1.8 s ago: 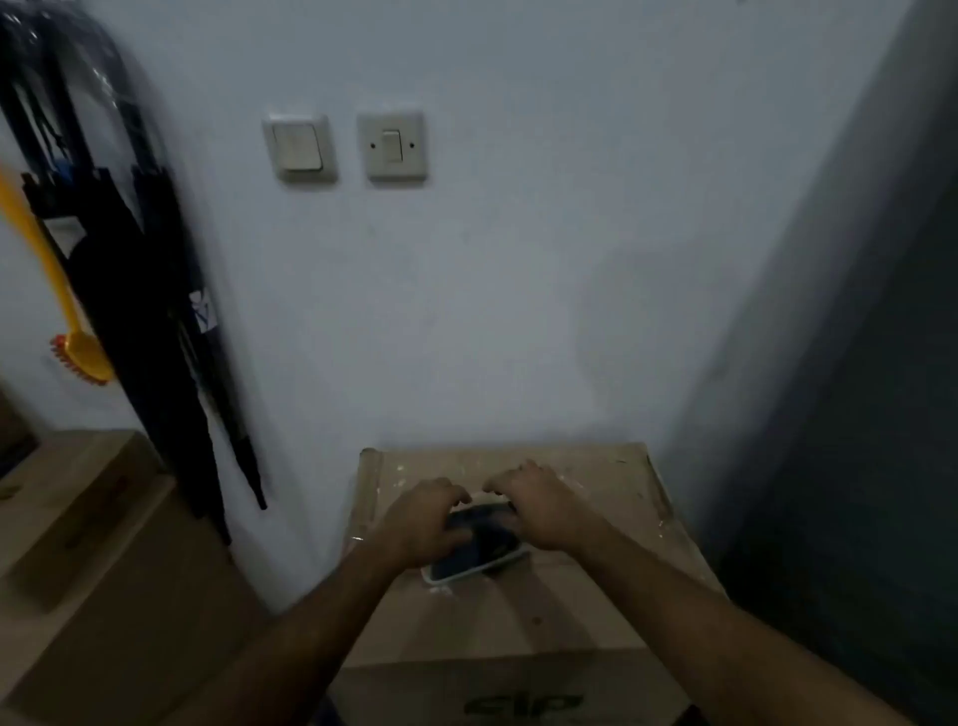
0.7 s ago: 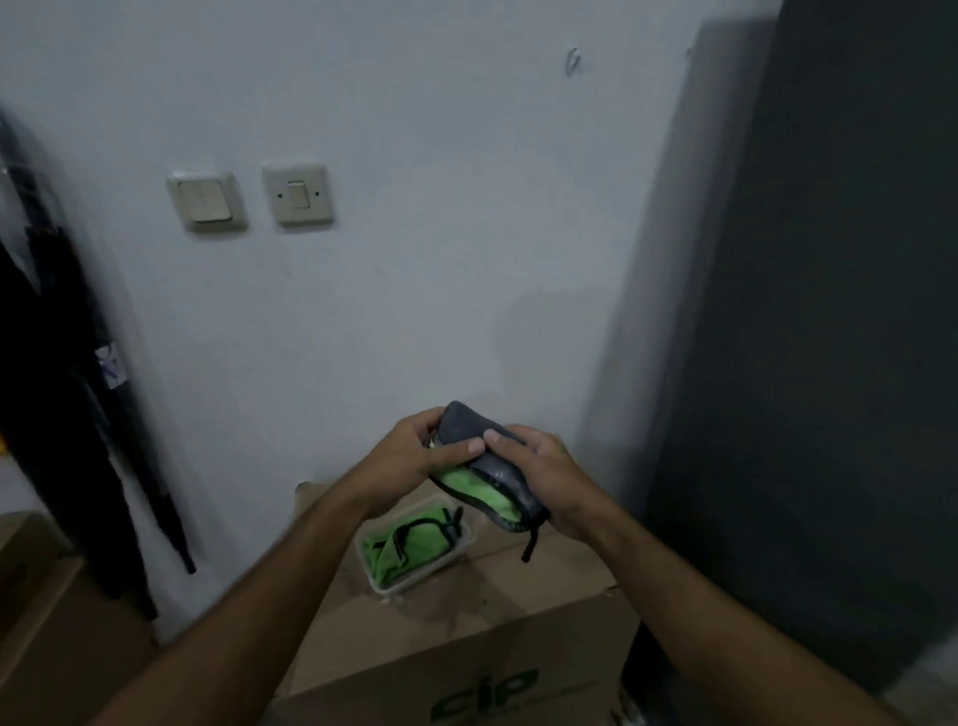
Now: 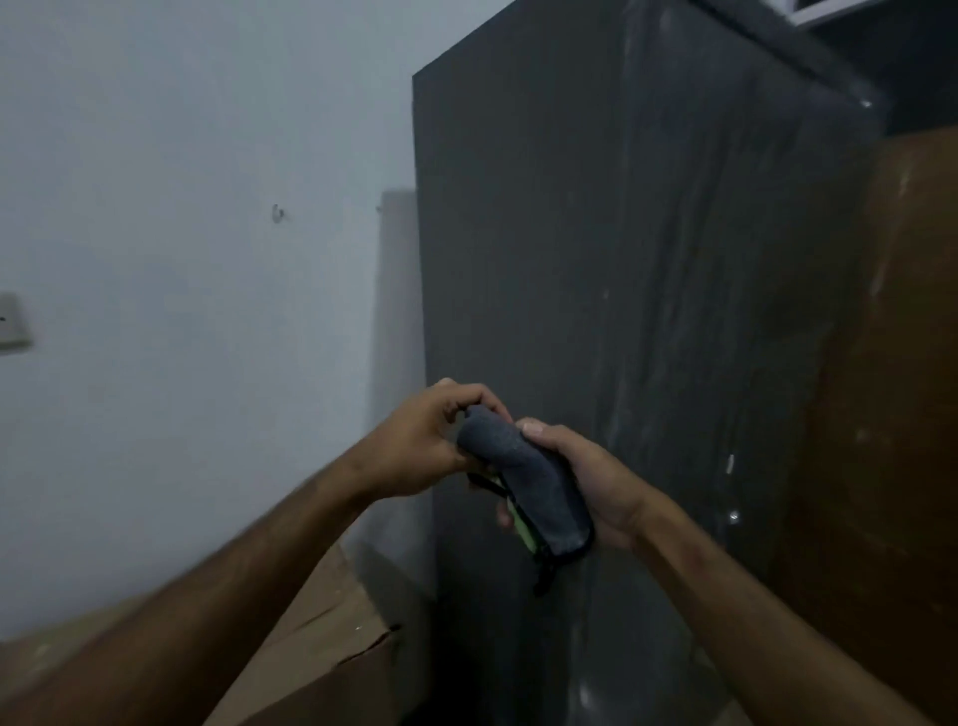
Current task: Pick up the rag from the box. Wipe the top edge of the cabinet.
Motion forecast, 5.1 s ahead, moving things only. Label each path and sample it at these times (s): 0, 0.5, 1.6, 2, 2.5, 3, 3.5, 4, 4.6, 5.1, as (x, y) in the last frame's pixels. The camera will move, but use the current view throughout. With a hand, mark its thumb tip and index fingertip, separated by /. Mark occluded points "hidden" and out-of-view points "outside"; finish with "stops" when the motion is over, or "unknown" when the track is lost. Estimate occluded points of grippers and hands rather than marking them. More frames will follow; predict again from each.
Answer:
grey and green rag: (528, 488) (765, 305) (659, 5) (636, 17) (628, 33) outside (667, 41) (720, 67) (763, 7) (758, 64)
left hand: (491, 468)/(506, 429) (742, 290)/(705, 235) outside outside outside outside outside (652, 7)/outside (666, 26)/outside (707, 59)/outside
right hand: (517, 420)/(489, 454) (768, 277)/(750, 256) (658, 36)/outside (620, 56)/(604, 20) (622, 61)/(610, 32) outside (655, 76)/(657, 38) (701, 91)/(700, 58) (745, 39)/outside (736, 100)/(741, 52)

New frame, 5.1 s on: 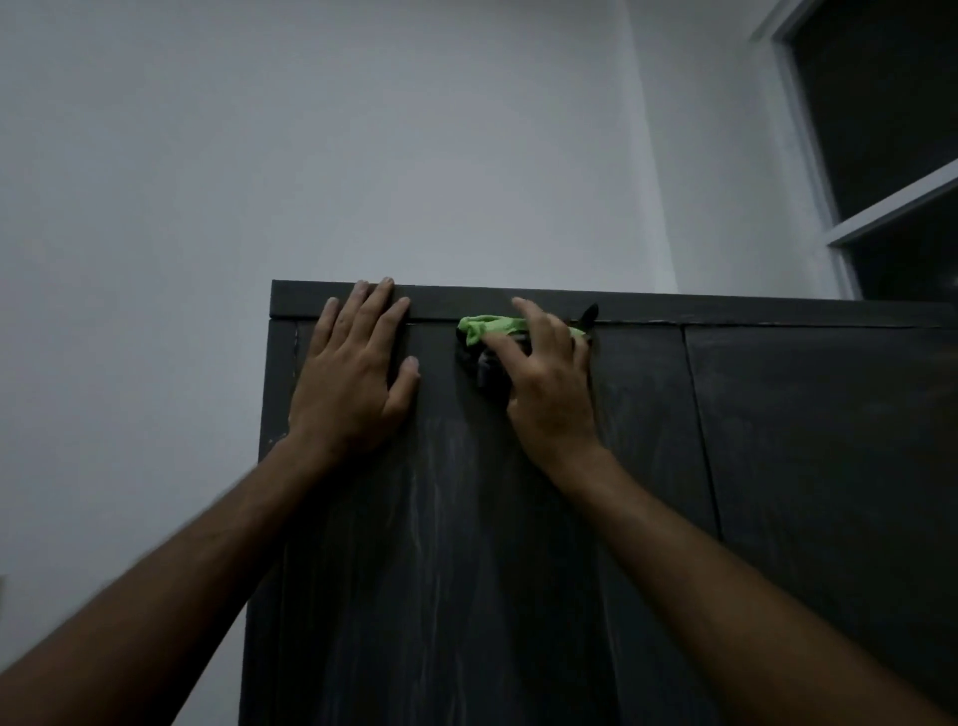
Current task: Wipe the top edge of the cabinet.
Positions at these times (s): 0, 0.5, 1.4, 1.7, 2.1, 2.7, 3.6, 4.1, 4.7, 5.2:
grey and green rag: (506, 343) (527, 313) (589, 304) (659, 303) (679, 307) (701, 371) (782, 377) (839, 341) (828, 335) (862, 382)
left hand: (414, 357)/(400, 295) (417, 361)/(398, 295) (502, 378)/(492, 319) (511, 375)/(495, 314) (518, 378)/(501, 316) (664, 384)/(636, 325) (667, 397)/(638, 325) (669, 398)/(637, 326) (754, 401)/(718, 343) (810, 398)/(775, 333)
right hand: (524, 375)/(496, 333) (527, 357)/(513, 307) (577, 339)/(568, 309) (643, 329)/(638, 297) (677, 330)/(665, 307) (704, 406)/(688, 375) (786, 400)/(773, 377) (837, 350)/(828, 335) (827, 359)/(810, 342) (873, 407)/(853, 385)

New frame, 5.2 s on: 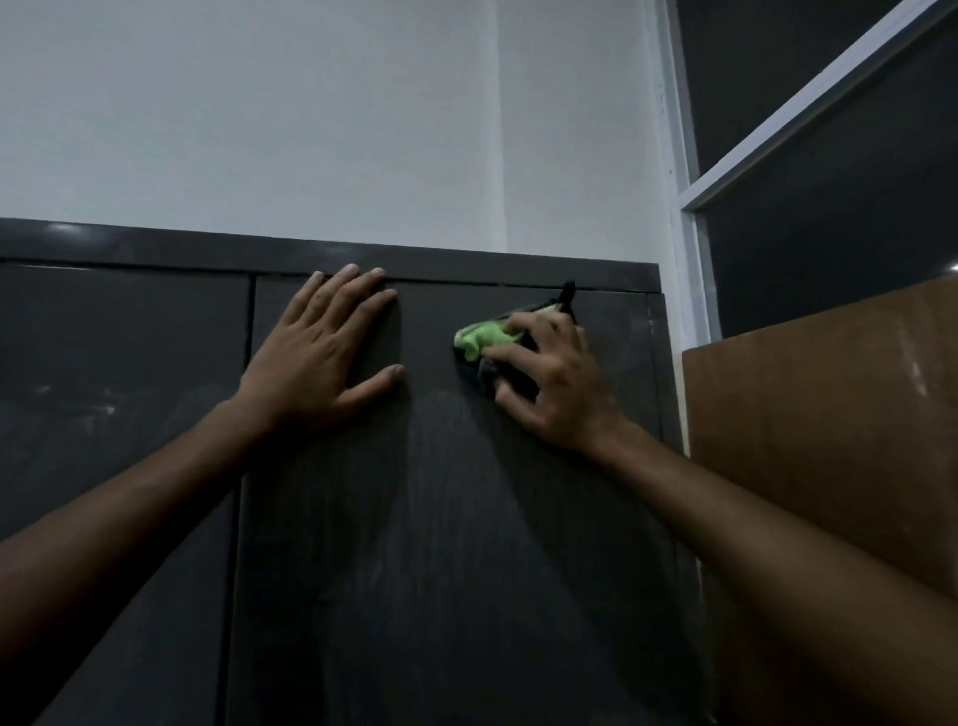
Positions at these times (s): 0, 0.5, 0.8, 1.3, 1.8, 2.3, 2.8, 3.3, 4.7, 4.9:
grey and green rag: (497, 349) (584, 352) (546, 325) (494, 337) (410, 301) (363, 288) (284, 444) (388, 450) (590, 375) (610, 471)
left hand: (401, 366)/(388, 286) (402, 366)/(388, 286) (401, 364)/(386, 287) (398, 362)/(385, 289) (302, 331)/(292, 289) (266, 317)/(288, 295) (241, 313)/(294, 320) (296, 376)/(322, 348) (352, 410)/(325, 347) (355, 412)/(326, 347)
right hand: (500, 379)/(494, 353) (581, 373)/(577, 349) (546, 344)/(552, 322) (496, 355)/(497, 325) (405, 321)/(410, 295) (354, 304)/(366, 285) (283, 479)/(286, 446) (388, 480)/(393, 450) (577, 390)/(589, 385) (605, 495)/(611, 473)

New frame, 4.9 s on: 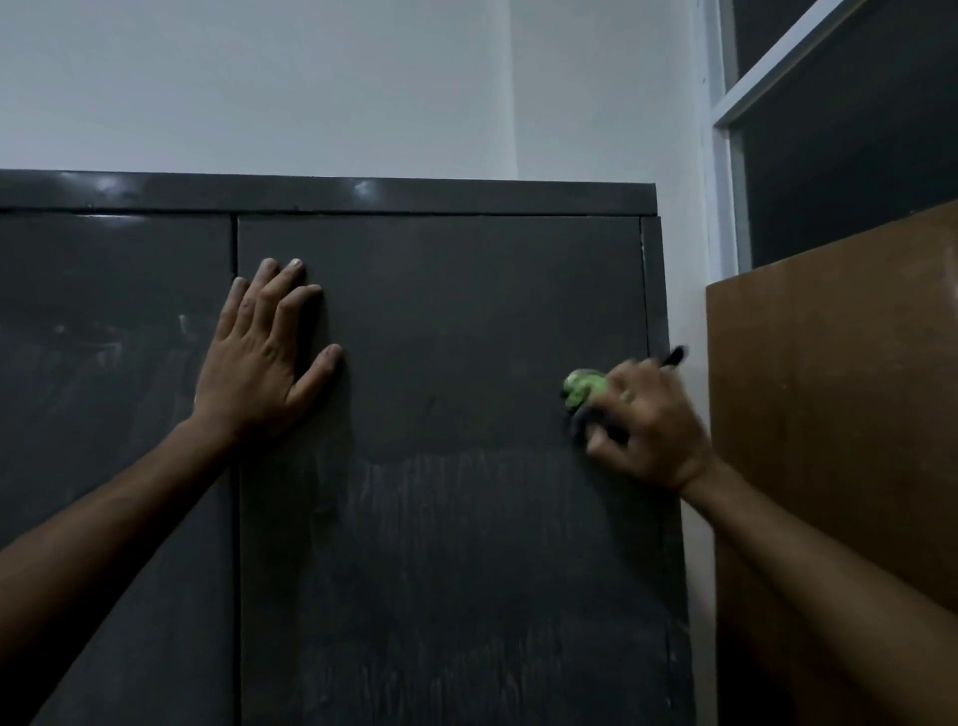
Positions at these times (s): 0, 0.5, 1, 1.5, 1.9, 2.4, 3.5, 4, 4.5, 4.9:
grey and green rag: (593, 403) (616, 342) (595, 320) (451, 327) (345, 319) (188, 355) (136, 321) (69, 301) outside outside
left hand: (336, 346)/(308, 285) (336, 346)/(308, 285) (335, 347)/(306, 285) (291, 349)/(296, 292) (129, 362)/(134, 304) (108, 368)/(117, 300) outside/(9, 317) outside outside outside
right hand: (586, 425)/(594, 405) (605, 354)/(621, 340) (589, 331)/(607, 318) (441, 350)/(458, 335) (331, 343)/(353, 328) (180, 386)/(203, 364) (129, 344)/(148, 322) (54, 324)/(86, 307) outside outside

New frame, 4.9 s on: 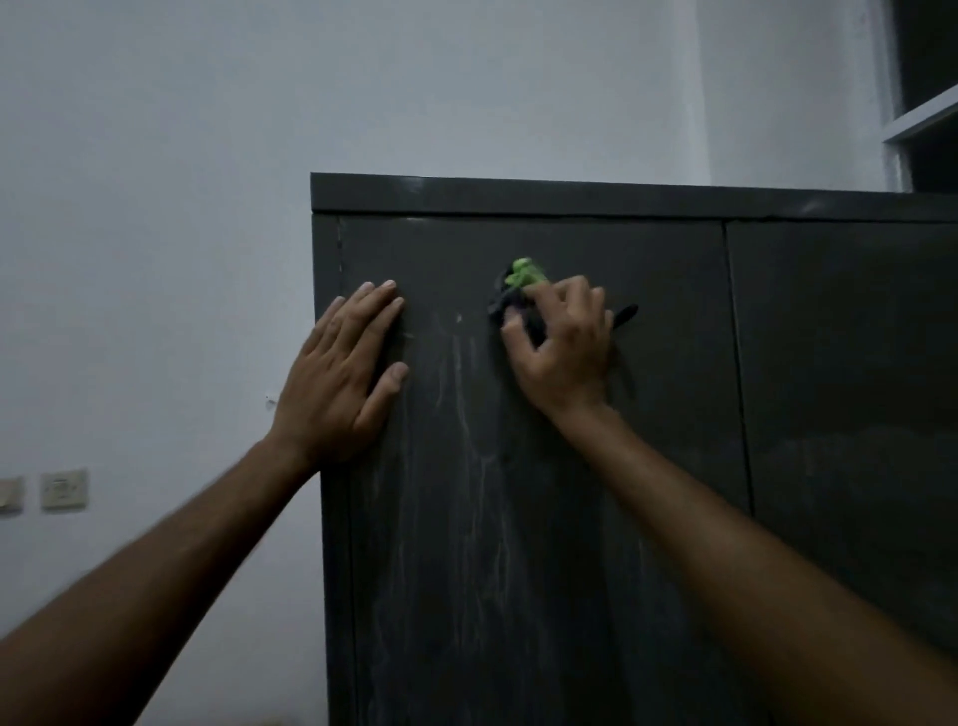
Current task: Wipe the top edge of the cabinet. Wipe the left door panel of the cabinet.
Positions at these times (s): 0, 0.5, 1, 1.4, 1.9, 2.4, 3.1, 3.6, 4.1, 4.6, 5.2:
grey and green rag: (522, 295) (416, 334) (339, 422) (326, 448) (366, 459) (403, 413) (508, 540) (536, 418) (632, 419) (729, 519) (678, 405)
left hand: (400, 356)/(392, 294) (356, 364)/(350, 299) (311, 346)/(314, 272) (302, 356)/(311, 284) (360, 481)/(367, 411) (400, 449)/(399, 390) (473, 562)/(517, 502) (521, 455)/(528, 398) (626, 469)/(627, 409) (706, 539)/(728, 498) (667, 435)/(659, 383)
right hand: (514, 312)/(525, 305) (411, 357)/(424, 344) (345, 450)/(345, 416) (341, 476)/(321, 436) (374, 488)/(351, 442) (506, 420)/(506, 381) (690, 404)/(671, 361) (758, 371)/(750, 333) (751, 373)/(746, 332) (759, 378)/(752, 335) (846, 375)/(830, 336)

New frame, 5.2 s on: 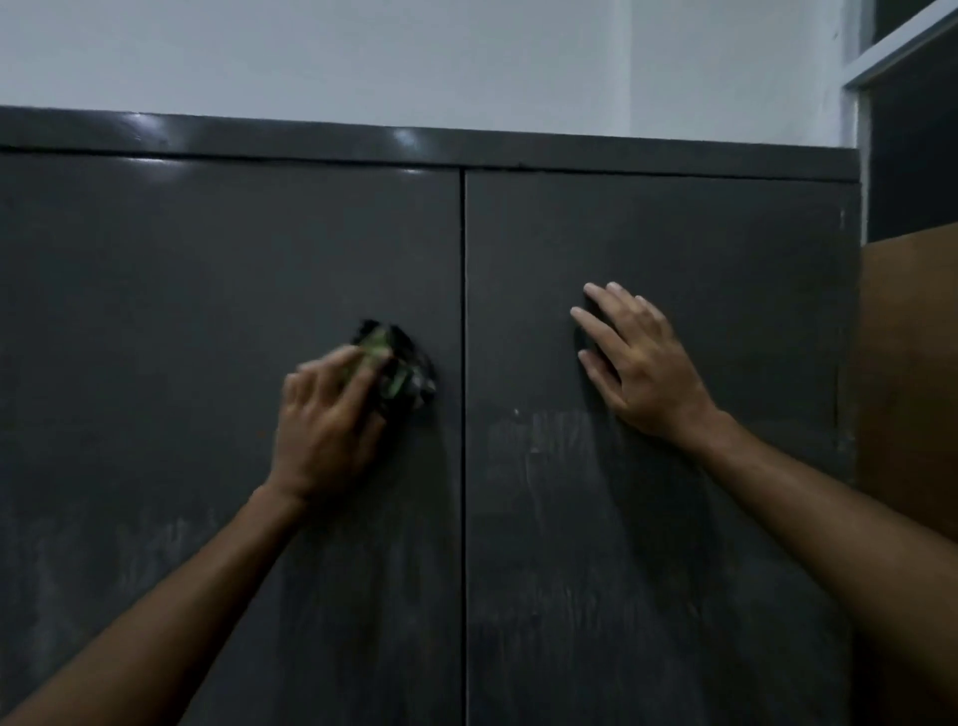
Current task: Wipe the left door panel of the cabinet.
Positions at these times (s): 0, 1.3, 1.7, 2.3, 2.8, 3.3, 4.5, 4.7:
grey and green rag: (392, 370) (671, 469) (711, 393) (751, 489) (791, 493) (820, 438) (809, 338) (835, 453)
left hand: (373, 400)/(371, 345) (646, 494)/(677, 450) (690, 423)/(710, 381) (728, 505)/(756, 471) (768, 511)/(795, 475) (801, 464)/(819, 420) (793, 361)/(796, 320) (815, 472)/(839, 436)
right hand: (587, 349)/(581, 305) (763, 344)/(759, 305) (773, 342)/(758, 309) (833, 343)/(819, 307) (833, 340)/(814, 307) (835, 341)/(818, 302) (851, 323)/(829, 292) (859, 320)/(836, 289)

